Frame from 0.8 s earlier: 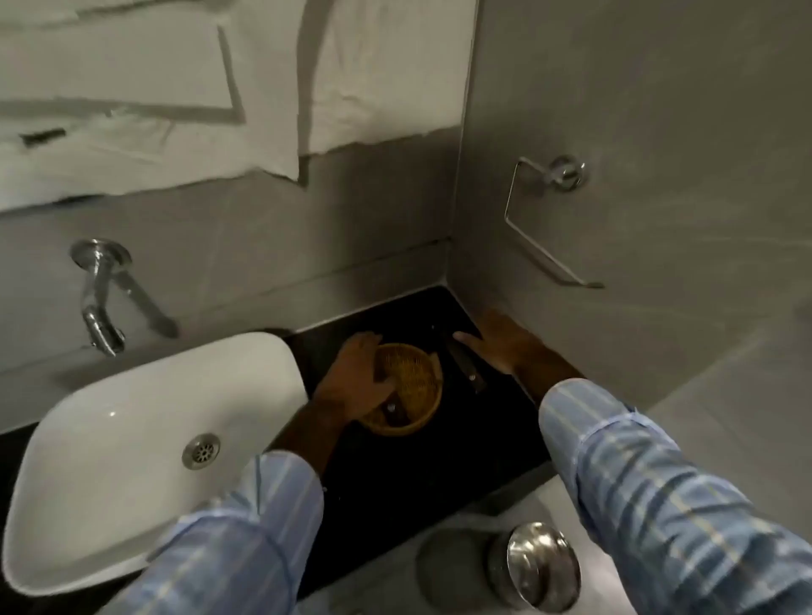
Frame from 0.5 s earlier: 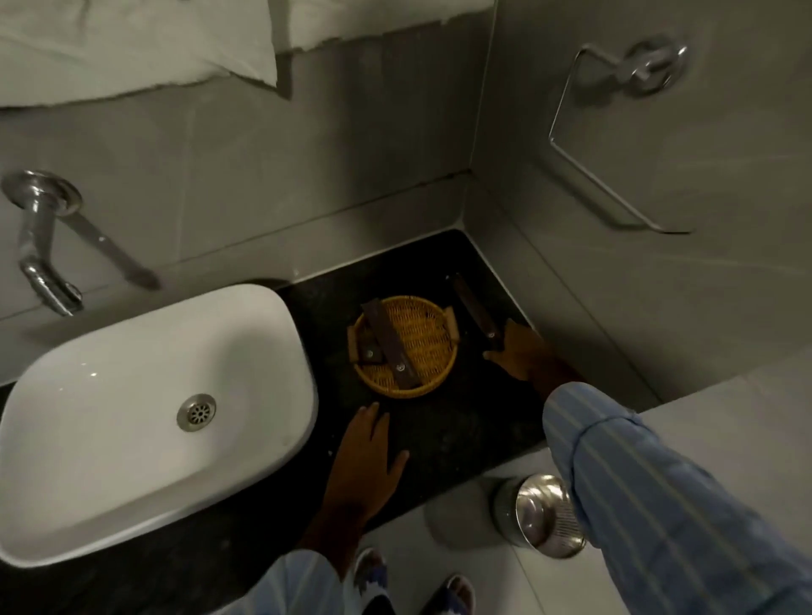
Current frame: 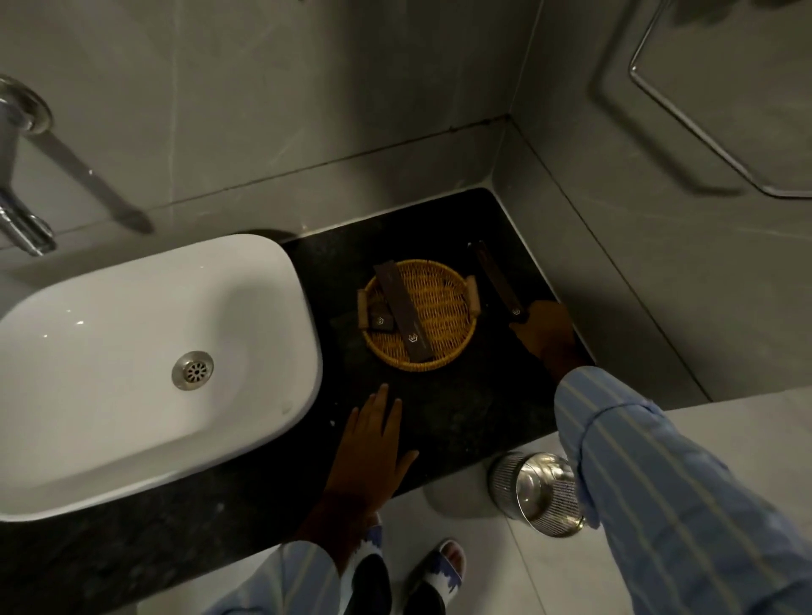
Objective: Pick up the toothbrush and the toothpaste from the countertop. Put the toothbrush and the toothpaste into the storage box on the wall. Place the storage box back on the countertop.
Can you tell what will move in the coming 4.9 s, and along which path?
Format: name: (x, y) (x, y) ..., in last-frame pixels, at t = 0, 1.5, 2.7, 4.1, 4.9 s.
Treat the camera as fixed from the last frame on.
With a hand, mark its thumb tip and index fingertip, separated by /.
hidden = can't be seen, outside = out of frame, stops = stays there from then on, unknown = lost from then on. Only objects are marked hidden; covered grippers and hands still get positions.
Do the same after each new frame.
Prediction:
long brown cardboard box: (499, 281) (570, 8) outside (593, 224) (591, 496)
white toothbrush: hidden hidden hidden (516, 262) (617, 493)
small red and blue toothpaste tube: hidden hidden outside (503, 308) (592, 524)
left hand: (418, 449)/(397, 397) outside outside (502, 305)/(492, 287) (591, 521)/(582, 498)
right hand: (512, 326)/(526, 326) (661, 106)/(689, 45) outside (648, 253)/(629, 279) (662, 548)/(639, 558)

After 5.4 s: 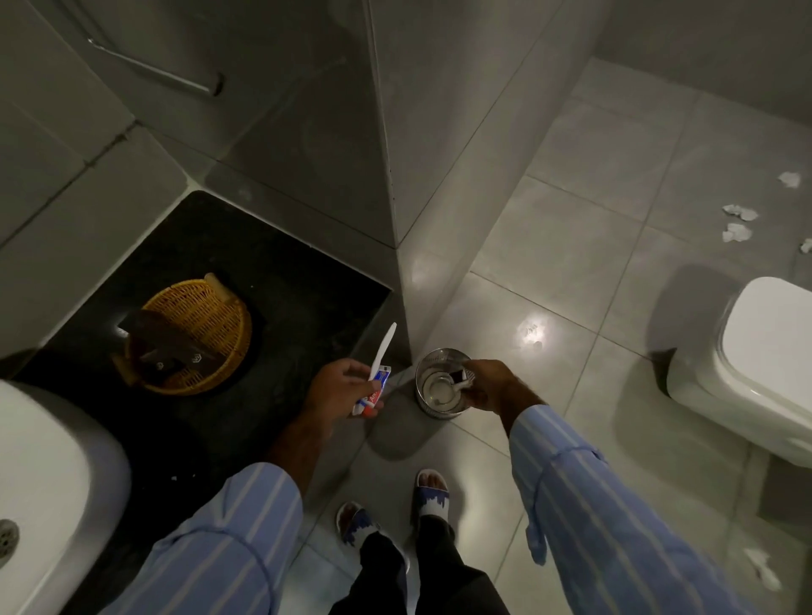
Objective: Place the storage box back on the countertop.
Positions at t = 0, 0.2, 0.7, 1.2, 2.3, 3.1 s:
long brown cardboard box: (459, 379) (437, 390) (437, 390) (437, 390) hidden hidden
white toothbrush: (378, 359) (385, 351) (343, 340) (253, 344) (183, 294) (185, 298)
small red and blue toothpaste tube: (377, 391) (376, 386) (359, 351) (224, 329) (149, 297) (156, 309)
left hand: (378, 387)/(371, 377) (378, 382)/(371, 370) (351, 345)/(351, 332) (227, 316)/(207, 292) (155, 295)/(146, 285) (139, 292)/(126, 276)
right hand: (460, 371)/(461, 378) (448, 339)/(455, 354) (357, 335)/(355, 332) (255, 336)/(215, 280) (185, 267)/(174, 258) (172, 263)/(177, 231)

